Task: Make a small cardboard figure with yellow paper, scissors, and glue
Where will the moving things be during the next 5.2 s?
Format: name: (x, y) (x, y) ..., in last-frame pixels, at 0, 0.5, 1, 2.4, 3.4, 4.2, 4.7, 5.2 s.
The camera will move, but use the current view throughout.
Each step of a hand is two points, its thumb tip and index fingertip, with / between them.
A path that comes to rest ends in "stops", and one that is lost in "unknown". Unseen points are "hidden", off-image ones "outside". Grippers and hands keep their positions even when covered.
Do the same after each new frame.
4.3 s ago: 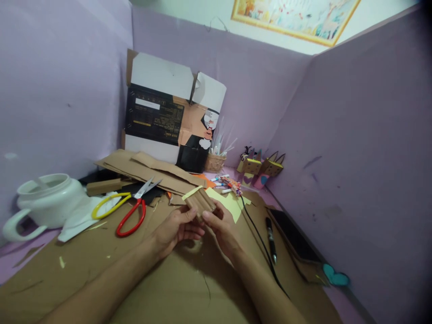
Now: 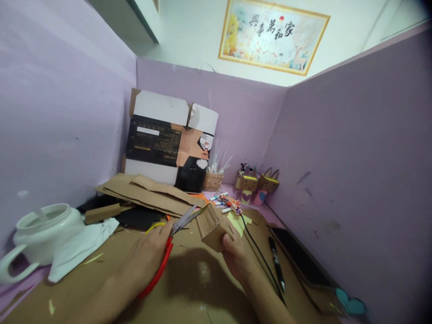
scissors with red and yellow handles: (165, 241) (166, 241) (167, 240) (164, 244) (166, 244) (166, 244) (156, 236) (147, 230)
right hand: (226, 237)/(216, 212) (228, 239)/(216, 212) (228, 242)/(215, 214) (228, 248)/(214, 215) (225, 250)/(214, 216) (220, 253)/(211, 220) (221, 256)/(211, 220) (210, 257)/(213, 217)

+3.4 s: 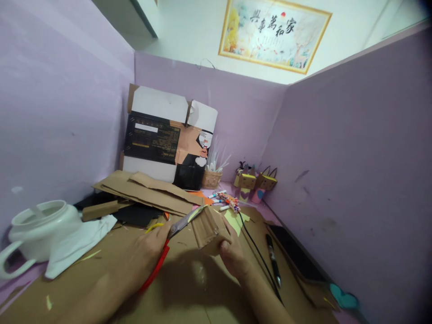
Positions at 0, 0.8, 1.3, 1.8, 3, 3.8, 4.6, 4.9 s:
small cardboard box with yellow paper top: (211, 229) (207, 229) (207, 229) (207, 227) (184, 233) (195, 245) (193, 237) (182, 239)
scissors with red and yellow handles: (164, 240) (164, 241) (154, 233) (145, 227) (124, 234) stops
right hand: (222, 246)/(212, 213) (217, 249)/(209, 217) (219, 252)/(209, 218) (207, 253)/(211, 214) (204, 262)/(202, 213) (189, 262)/(196, 221) (186, 259)/(203, 217) (195, 249)/(202, 216)

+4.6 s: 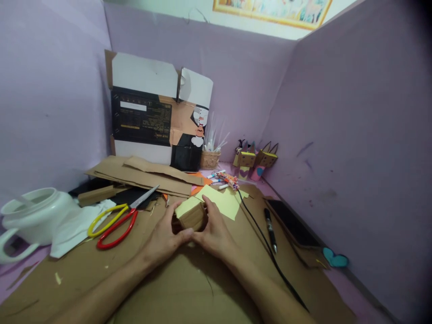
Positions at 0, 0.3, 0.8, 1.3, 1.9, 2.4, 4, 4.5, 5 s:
small cardboard box with yellow paper top: (191, 215) (180, 217) (189, 215) (192, 215) (192, 218) (187, 230) (208, 205) (209, 200) (205, 204)
scissors with red and yellow handles: (124, 217) (124, 217) (124, 217) (124, 217) (124, 217) (124, 217) (124, 195) (158, 219) (157, 221)
left hand: (192, 227)/(185, 202) (171, 226)/(181, 199) (187, 218)/(186, 203) (193, 232)/(192, 203) (187, 215)/(193, 217) (178, 220)/(185, 215) (128, 200)/(121, 191) (157, 216)/(165, 199) unknown
right hand: (185, 235)/(200, 196) (192, 226)/(199, 195) (183, 237)/(195, 199) (188, 231)/(202, 193) (188, 241)/(196, 202) (184, 256)/(187, 211) (208, 209)/(206, 196) (206, 213)/(210, 187) (200, 224)/(208, 189)

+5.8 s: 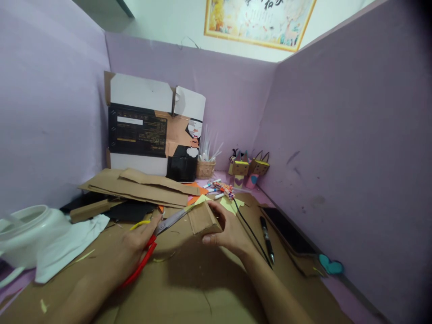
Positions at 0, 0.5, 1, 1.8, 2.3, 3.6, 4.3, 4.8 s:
small cardboard box with yellow paper top: (204, 219) (203, 219) (201, 222) (199, 223) (198, 226) (197, 227) (188, 232) (188, 233)
scissors with red and yellow handles: (152, 238) (152, 235) (152, 237) (153, 239) (153, 238) hidden (108, 237) (108, 237)
thin yellow paper strip: hidden hidden hidden hidden hidden (191, 218) (177, 271) (177, 271)
right hand: (202, 243)/(202, 203) (201, 243)/(202, 202) (197, 247)/(201, 204) (194, 249)/(199, 206) (192, 252)/(196, 209) (195, 251)/(199, 209) (185, 257)/(193, 216) (195, 243)/(194, 205)

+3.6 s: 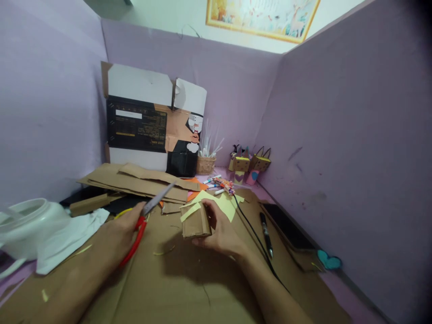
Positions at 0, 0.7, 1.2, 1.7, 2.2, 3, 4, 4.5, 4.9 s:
small cardboard box with yellow paper top: (196, 221) (187, 227) (187, 228) (187, 232) (187, 231) (186, 233) (206, 211) (206, 209) (203, 208)
thin yellow paper strip: (190, 212) (176, 264) (176, 264) (176, 264) (176, 264) hidden (175, 262) (165, 240) hidden
right hand: (194, 245)/(198, 204) (184, 251)/(192, 211) (194, 238)/(193, 200) (182, 249)/(183, 214) (187, 261)/(184, 221) (181, 255)/(186, 213) (202, 211)/(203, 201) (204, 209)/(202, 203) (195, 218)/(201, 201)

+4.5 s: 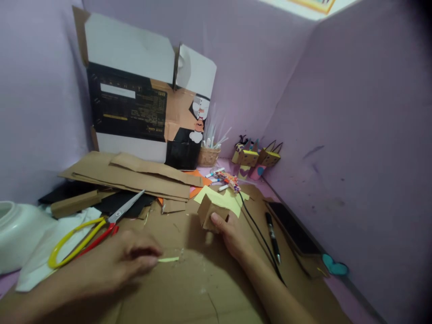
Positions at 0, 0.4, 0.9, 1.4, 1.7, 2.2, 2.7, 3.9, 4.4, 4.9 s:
small cardboard box with yellow paper top: (213, 214) (210, 214) (191, 218) (200, 220) (191, 221) (194, 217) (211, 220) (202, 223) stops
right hand: (211, 216)/(208, 205) (202, 228)/(207, 204) (199, 236)/(195, 212) (208, 226)/(203, 204) (222, 207)/(211, 205) (210, 220)/(207, 219) (216, 225)/(207, 206) (226, 214)/(221, 196) (207, 214)/(206, 196) (206, 216)/(209, 193)

